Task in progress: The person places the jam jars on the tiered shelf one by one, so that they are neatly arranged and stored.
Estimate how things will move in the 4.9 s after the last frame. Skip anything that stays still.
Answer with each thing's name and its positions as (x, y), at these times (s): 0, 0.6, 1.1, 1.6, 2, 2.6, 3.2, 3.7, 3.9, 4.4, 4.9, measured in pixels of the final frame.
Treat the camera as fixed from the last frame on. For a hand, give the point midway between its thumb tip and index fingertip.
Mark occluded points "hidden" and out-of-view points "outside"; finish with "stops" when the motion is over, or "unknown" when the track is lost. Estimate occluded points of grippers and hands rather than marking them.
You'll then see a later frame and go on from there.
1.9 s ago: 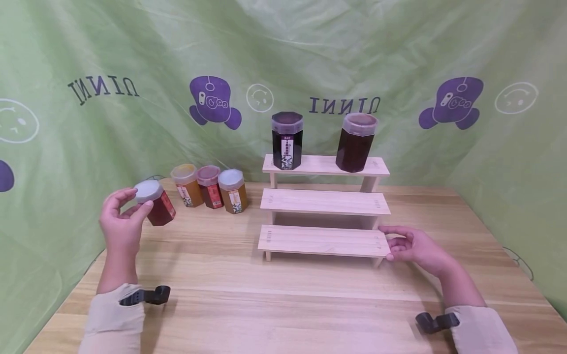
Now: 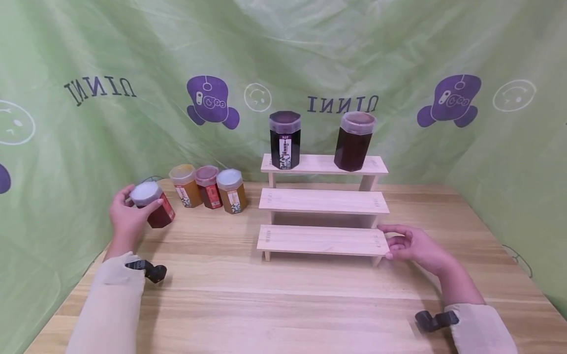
red jam jar with white lid: (153, 205) (156, 211) (162, 216) (173, 218) (178, 218) (187, 219) (198, 214) (209, 211) (213, 211) (225, 209) (239, 206)
left hand: (143, 192) (147, 197) (153, 202) (166, 205) (171, 204) (180, 204) (193, 200) (203, 197) (208, 197) (220, 194) (235, 191)

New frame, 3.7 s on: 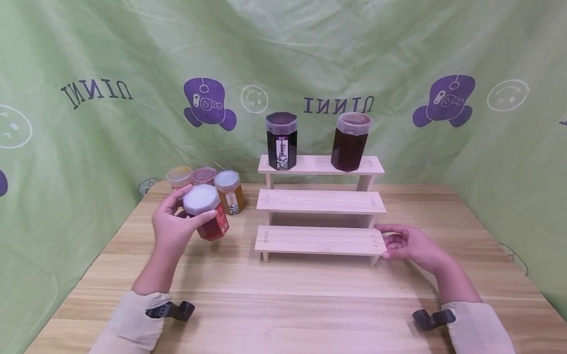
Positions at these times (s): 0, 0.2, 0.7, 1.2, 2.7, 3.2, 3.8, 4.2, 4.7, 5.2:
red jam jar with white lid: (206, 212) (211, 212) (222, 210) (236, 207) (290, 204) (305, 204) (327, 195) (337, 191) (346, 188) (352, 183)
left hand: (201, 199) (205, 198) (218, 195) (232, 193) (291, 188) (308, 187) (331, 178) (343, 176) (350, 172) (356, 169)

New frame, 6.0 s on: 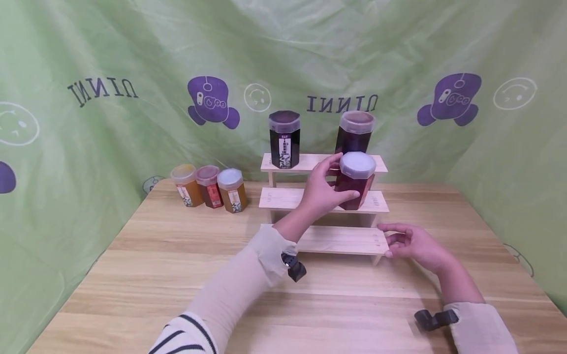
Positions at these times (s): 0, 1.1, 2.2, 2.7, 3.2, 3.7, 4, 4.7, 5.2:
left hand: (352, 172) (327, 194) (282, 198) (265, 198) (243, 198) (222, 198) (212, 196) (195, 189) (189, 183)

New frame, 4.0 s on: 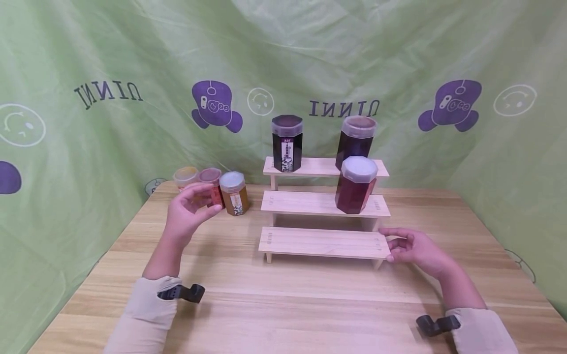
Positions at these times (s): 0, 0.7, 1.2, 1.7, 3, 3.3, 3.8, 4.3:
orange jam jar with yellowish lid: (187, 180) (187, 180) (187, 180) (187, 180) (191, 186) (190, 187) (188, 191) (187, 196)
left hand: (215, 198) (198, 191) (192, 185) (187, 182) (184, 176) (183, 176) (181, 179) (178, 183)

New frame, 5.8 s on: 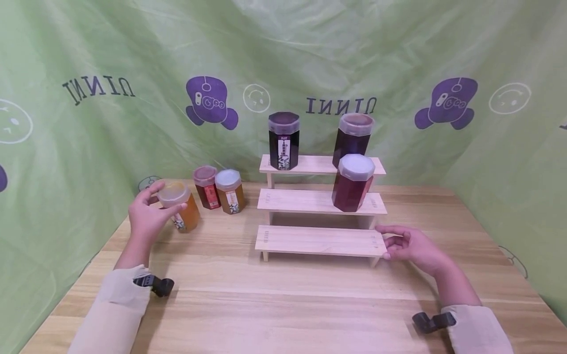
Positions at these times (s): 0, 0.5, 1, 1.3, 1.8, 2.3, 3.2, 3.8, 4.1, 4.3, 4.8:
orange jam jar with yellowish lid: (180, 206) (185, 210) (193, 215) (197, 214) (204, 211) (214, 207) (238, 198) (256, 194) (265, 193) (269, 191) (276, 186)
left hand: (172, 193) (177, 197) (186, 200) (190, 200) (198, 197) (210, 192) (234, 182) (252, 178) (262, 176) (265, 175) (271, 172)

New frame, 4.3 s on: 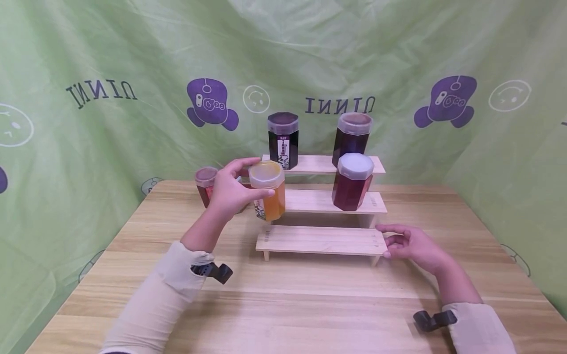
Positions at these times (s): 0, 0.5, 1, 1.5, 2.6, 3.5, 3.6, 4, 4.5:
orange jam jar with yellowish lid: (268, 191) (275, 186) (280, 182) stops
left hand: (265, 174) (271, 171) (274, 168) (276, 166) (254, 185) (222, 187) (219, 187) (205, 186) (196, 186)

